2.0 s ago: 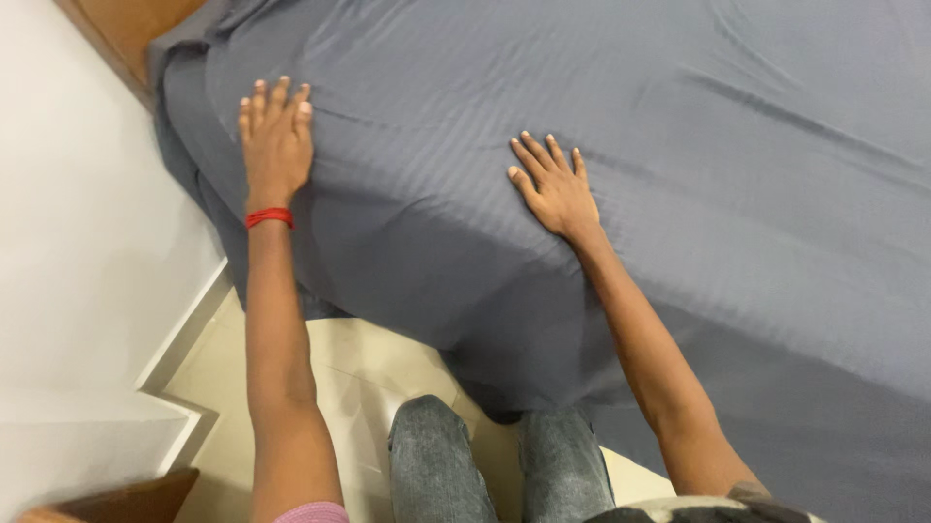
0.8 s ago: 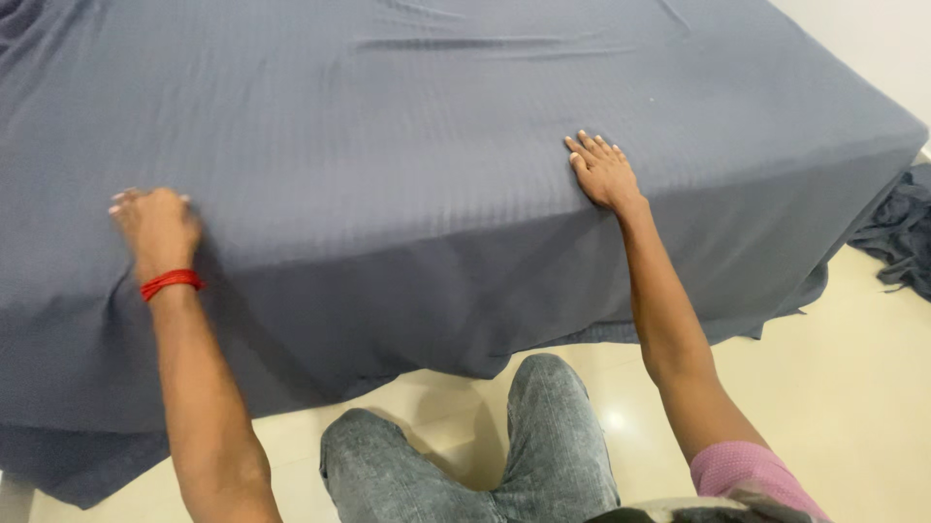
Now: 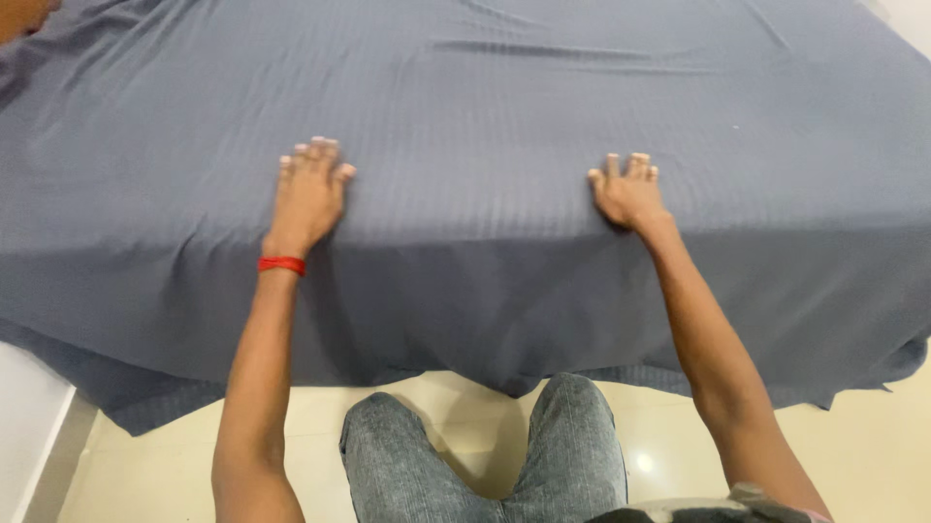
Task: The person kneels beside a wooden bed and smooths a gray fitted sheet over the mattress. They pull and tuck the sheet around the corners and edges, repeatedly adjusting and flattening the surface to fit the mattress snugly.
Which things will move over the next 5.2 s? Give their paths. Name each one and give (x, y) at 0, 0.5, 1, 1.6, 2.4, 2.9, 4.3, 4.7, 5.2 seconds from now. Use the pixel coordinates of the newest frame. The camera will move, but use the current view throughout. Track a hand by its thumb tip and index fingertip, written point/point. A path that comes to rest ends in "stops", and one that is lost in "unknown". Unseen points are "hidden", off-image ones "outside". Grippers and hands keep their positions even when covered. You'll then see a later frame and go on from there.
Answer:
gray striped bed sheet: (473, 160) (453, 175) (437, 196) (391, 137) (338, 83) (317, 63) (326, 56) (343, 39) (360, 31)
left hand: (347, 171)/(331, 148) (340, 175)/(335, 154) (342, 169)/(338, 146) (301, 79)/(304, 70) (307, 12)/(307, 0) (190, 50)/(188, 42) (162, 118)/(143, 108) (213, 93)/(211, 77) (234, 53)/(214, 43)
right hand: (597, 171)/(615, 150) (527, 166)/(529, 141) (513, 138)/(517, 116) (450, 41)/(458, 30) (321, 4)/outside (315, 11)/(315, 3) (349, 70)/(352, 64) (355, 74)/(358, 66) (321, 57)/(329, 37)

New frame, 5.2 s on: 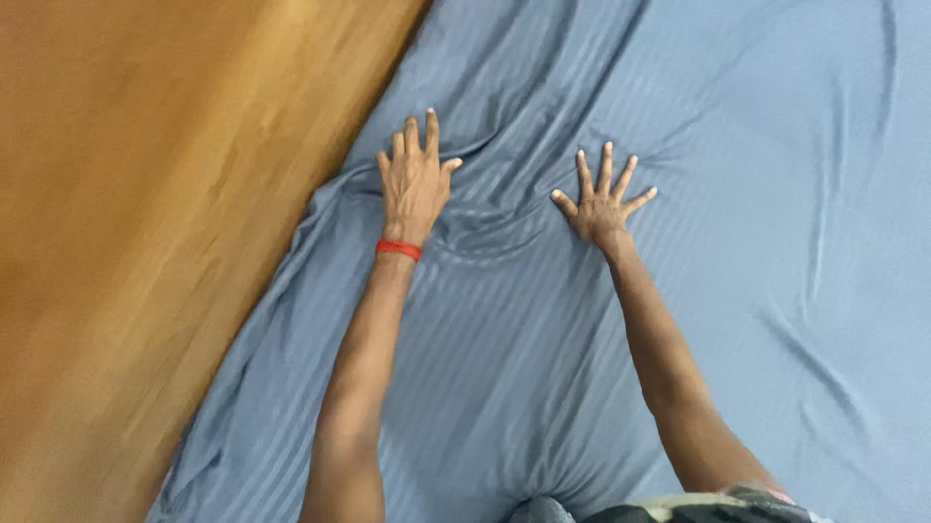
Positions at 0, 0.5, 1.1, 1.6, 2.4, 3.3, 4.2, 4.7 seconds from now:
gray striped bed sheet: (633, 261) (642, 281) (633, 288) (640, 304) (648, 323) (657, 285) (675, 236) (684, 246)
left hand: (446, 162)/(428, 125) (422, 120)/(424, 94) (419, 129)/(421, 116) (427, 151)/(419, 151) (408, 224)/(400, 220) (397, 257)/(391, 250) (422, 256)/(410, 238) (448, 127)/(447, 124)
right hand: (553, 193)/(582, 154) (559, 179)/(576, 147) (567, 166)/(573, 156) (572, 158)/(573, 153) (641, 158)/(641, 155) (627, 139)/(629, 137) (618, 153)/(623, 145) (614, 159)/(617, 153)

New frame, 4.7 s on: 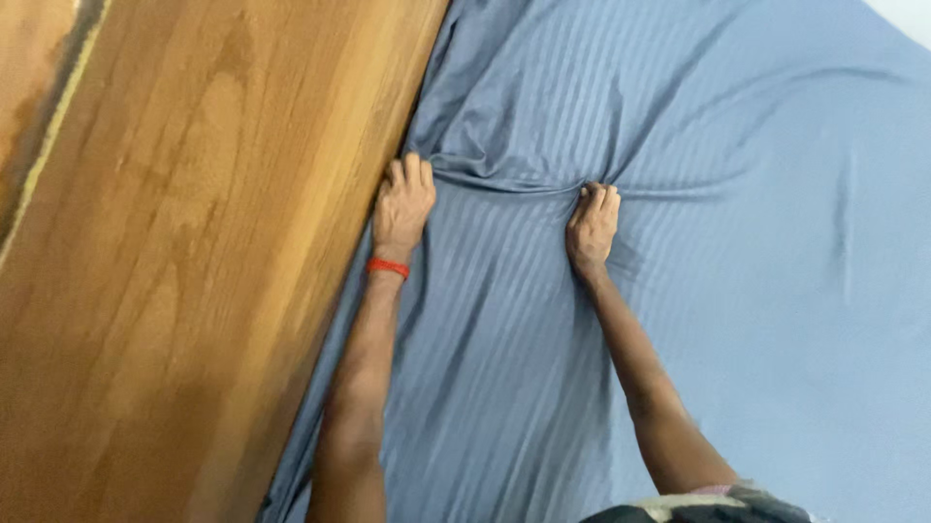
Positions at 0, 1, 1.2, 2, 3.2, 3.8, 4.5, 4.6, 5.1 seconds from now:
gray striped bed sheet: (662, 276) (680, 246) (673, 258) (683, 255) (669, 214) (671, 204) (662, 191) (663, 194) (662, 183)
left hand: (416, 178)/(415, 176) (454, 156)/(448, 158) (452, 159)/(443, 164) (460, 84)/(461, 79) (448, 104)/(441, 112) (441, 110)/(438, 110) (442, 111)/(441, 107) (443, 110)/(441, 105) (449, 109)/(447, 99)
right hand: (585, 191)/(587, 185) (575, 189)/(578, 184) (573, 192)/(576, 187) (564, 198)/(568, 188) (660, 32)/(665, 29) (640, 13)/outside outside outside (612, 4)/outside

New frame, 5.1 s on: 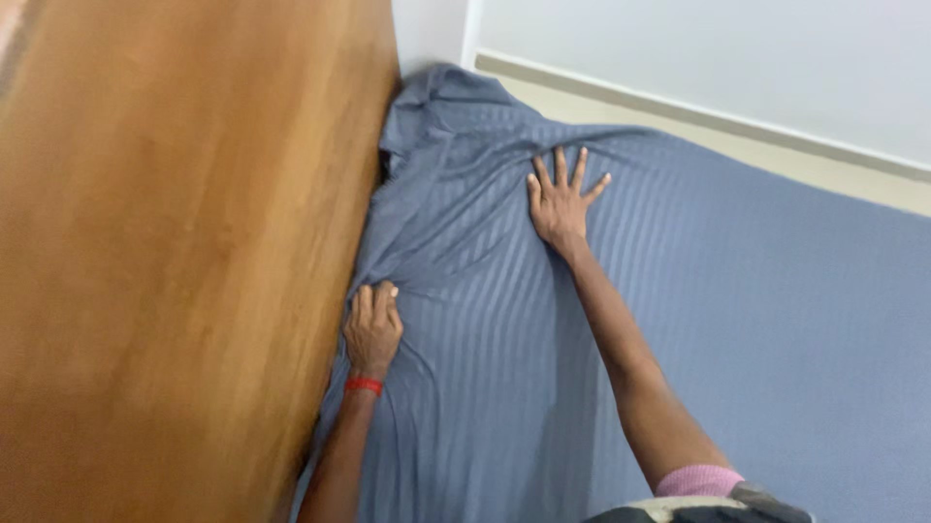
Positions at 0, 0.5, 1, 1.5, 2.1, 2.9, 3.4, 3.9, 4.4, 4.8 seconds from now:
gray striped bed sheet: (604, 341) (608, 334) (606, 322) (606, 316) (601, 315) (590, 321) (626, 349) (642, 379) stops
left hand: (390, 292)/(386, 284) (423, 169)/(420, 157) (439, 150)/(443, 140) (433, 154)/(409, 121) (465, 172)/(468, 140) (454, 236)/(436, 202) (453, 227)/(435, 193) (505, 350)/(496, 317) (405, 355)/(393, 325) (402, 357)/(388, 327)
right hand: (530, 182)/(538, 159) (533, 189)/(540, 160) (529, 190)/(534, 160) (533, 191)/(539, 160) (535, 193)/(541, 162) (535, 196)/(542, 165) (522, 255)/(531, 219) (488, 323)/(485, 286) (496, 328)/(496, 296) (497, 333)/(496, 299)

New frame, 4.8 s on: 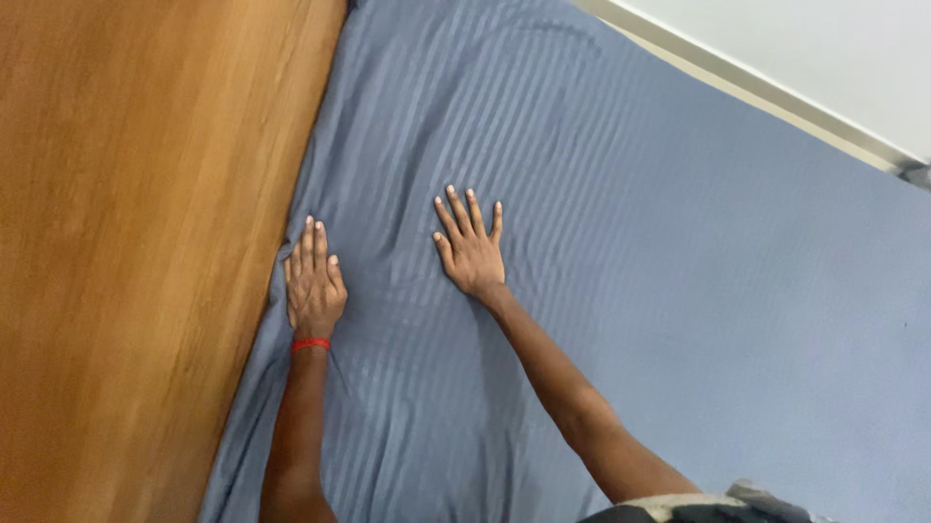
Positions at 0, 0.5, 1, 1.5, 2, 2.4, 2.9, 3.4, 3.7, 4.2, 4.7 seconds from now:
gray striped bed sheet: (582, 283) (573, 280) (553, 309) (532, 318) (540, 312) (547, 299) (531, 304) (505, 308) (510, 311) (534, 332) (535, 370)
left hand: (333, 256)/(317, 223) (333, 257)/(318, 223) (327, 233)/(311, 200) (338, 186)/(303, 168) (334, 157)/(321, 132) (322, 141)/(324, 118) (338, 176)/(323, 139) (314, 232)/(291, 193) (316, 234)/(295, 194) (322, 222)/(307, 181) (333, 206)/(315, 169)
right hand: (437, 235)/(439, 199) (439, 239)/(442, 203) (385, 271)/(389, 234) (383, 274)/(387, 236) (384, 275)/(389, 238) (378, 276)/(382, 239) (379, 278)/(383, 240) (377, 270)/(380, 234) (376, 271)/(379, 233) (374, 260)/(382, 223) (356, 341)/(378, 291)

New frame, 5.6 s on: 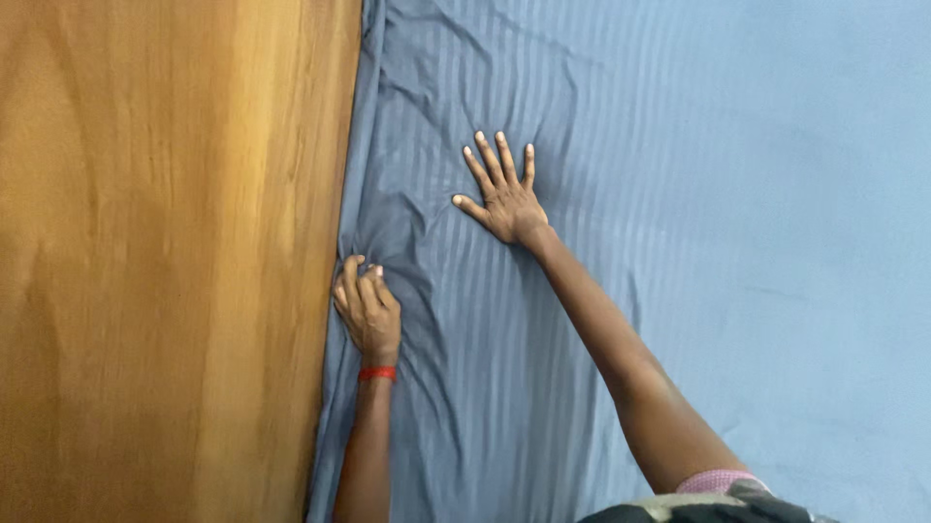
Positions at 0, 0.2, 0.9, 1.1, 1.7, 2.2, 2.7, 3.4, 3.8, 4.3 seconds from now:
gray striped bed sheet: (633, 261) (631, 274) (663, 290) (668, 302) (673, 298) (656, 263) (654, 253) (661, 260) (677, 294) (685, 327)
left hand: (379, 271)/(371, 268) (367, 257)/(365, 259) (398, 226)/(390, 203) (439, 307)/(435, 273) (390, 314)/(364, 279) (403, 257)/(382, 220) (412, 274)/(401, 238) (335, 291)/(337, 290) (318, 411)/(291, 399) (327, 463)/(311, 456)
right hand: (454, 202)/(469, 149) (453, 189)/(468, 139) (464, 265)/(459, 228) (506, 281)/(494, 246) (542, 229)/(580, 194) (447, 228)/(452, 187) (426, 290)/(426, 248) (450, 277)/(449, 235) (470, 418)/(464, 384) (487, 488)/(485, 457)

